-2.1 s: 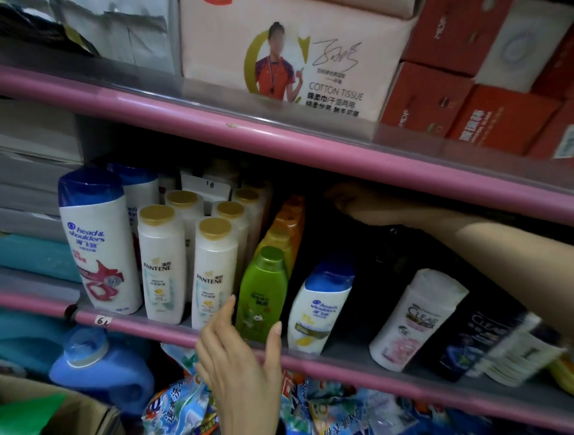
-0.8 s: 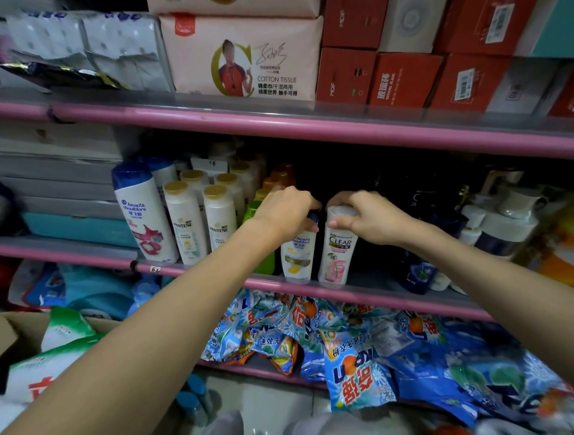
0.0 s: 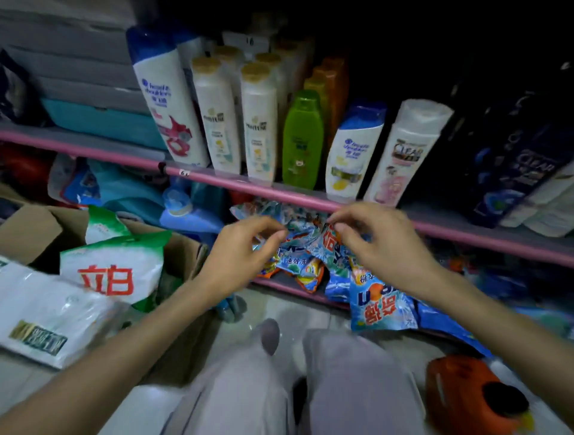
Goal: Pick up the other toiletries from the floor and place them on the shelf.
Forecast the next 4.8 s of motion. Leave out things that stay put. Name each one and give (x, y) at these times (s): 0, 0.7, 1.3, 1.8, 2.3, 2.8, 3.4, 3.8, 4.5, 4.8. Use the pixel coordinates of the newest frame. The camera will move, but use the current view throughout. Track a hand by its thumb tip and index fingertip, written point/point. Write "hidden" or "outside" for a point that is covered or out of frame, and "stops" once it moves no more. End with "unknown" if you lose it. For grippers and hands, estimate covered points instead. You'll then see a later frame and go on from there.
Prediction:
light blue L'Oreal bottle: (227, 288) (223, 286) (239, 293) (280, 266) (533, 166) (497, 158) (478, 167) (474, 167) (479, 170) (479, 170)
light blue L'Oreal bottle: (228, 309) (220, 296) (219, 309) (223, 290) (328, 295) (394, 247) (369, 238) (389, 247) (479, 316) (527, 336)
left hand: (283, 232)/(285, 232) (227, 300)/(217, 286) (227, 313)/(218, 306) (249, 274)/(229, 265) (351, 197)/(351, 134) (389, 179)/(381, 121) (373, 183)/(367, 126) (388, 194)/(386, 137) (471, 221)/(426, 184) (498, 237)/(440, 180)
right hand: (337, 225)/(327, 221) (220, 290)/(226, 285) (238, 287)/(243, 278) (295, 259)/(292, 234) (525, 127)/(549, 88) (503, 107)/(500, 101) (494, 121)/(489, 120) (485, 133)/(485, 114) (426, 191)/(407, 172) (443, 211)/(435, 186)

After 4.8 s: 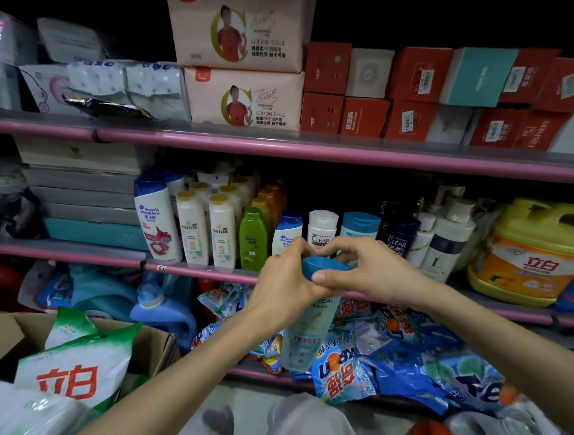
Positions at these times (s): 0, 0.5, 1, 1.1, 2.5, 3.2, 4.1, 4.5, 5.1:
light blue L'Oreal bottle: (311, 314) (378, 222) (385, 188) (379, 189) (364, 210) (367, 212) (361, 211) stops
left hand: (345, 286)/(316, 259) (339, 248)/(314, 216) (357, 219)/(356, 190) (357, 217)/(354, 191) (366, 220)/(363, 207) (366, 220)/(362, 208) (309, 365)/(313, 364) (286, 410)/(289, 411) (267, 393)/(246, 388)
right hand: (310, 275)/(311, 262) (427, 205)/(416, 214) (408, 183)/(412, 188) (399, 179)/(408, 184) (367, 215)/(357, 203) (372, 216)/(358, 204) (332, 376)/(326, 376) outside/(336, 424) outside/(267, 429)

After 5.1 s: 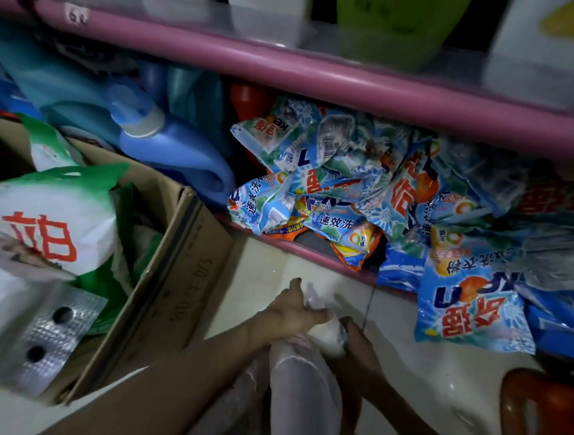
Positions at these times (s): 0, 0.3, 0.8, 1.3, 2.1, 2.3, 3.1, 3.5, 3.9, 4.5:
tall white and green Clear bottle: (325, 330) (338, 269) (447, 215) outside outside hidden hidden hidden hidden hidden
left hand: (338, 306)/(305, 279) (383, 224)/(370, 245) unknown
right hand: (319, 353)/(328, 330) (339, 375)/(311, 300) unknown

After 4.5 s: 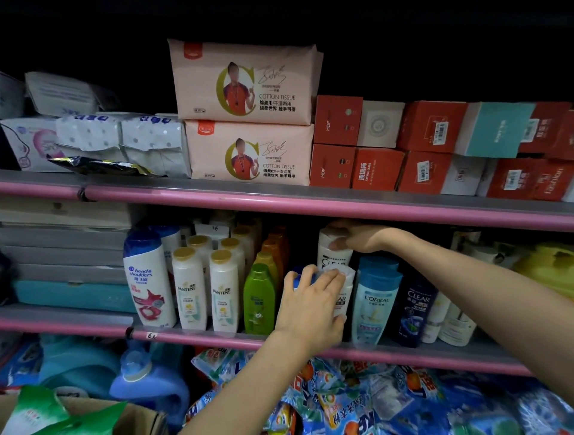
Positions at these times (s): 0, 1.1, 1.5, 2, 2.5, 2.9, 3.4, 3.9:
light blue L'Oreal bottle: (373, 307) (373, 307) (373, 307) (382, 307) (390, 309) (390, 310) (385, 309) (383, 308)
left hand: (342, 308)/(342, 265) (339, 306)/(341, 265) (340, 304)/(341, 265) (367, 287)/(360, 259) (375, 287)/(375, 264) (375, 290)/(376, 262) (347, 280)/(341, 252) (343, 281)/(340, 257)
right hand: (327, 245)/(320, 228) (334, 244)/(330, 224) (353, 239)/(349, 227) (383, 294)/(393, 277) (381, 295)/(384, 284) stops

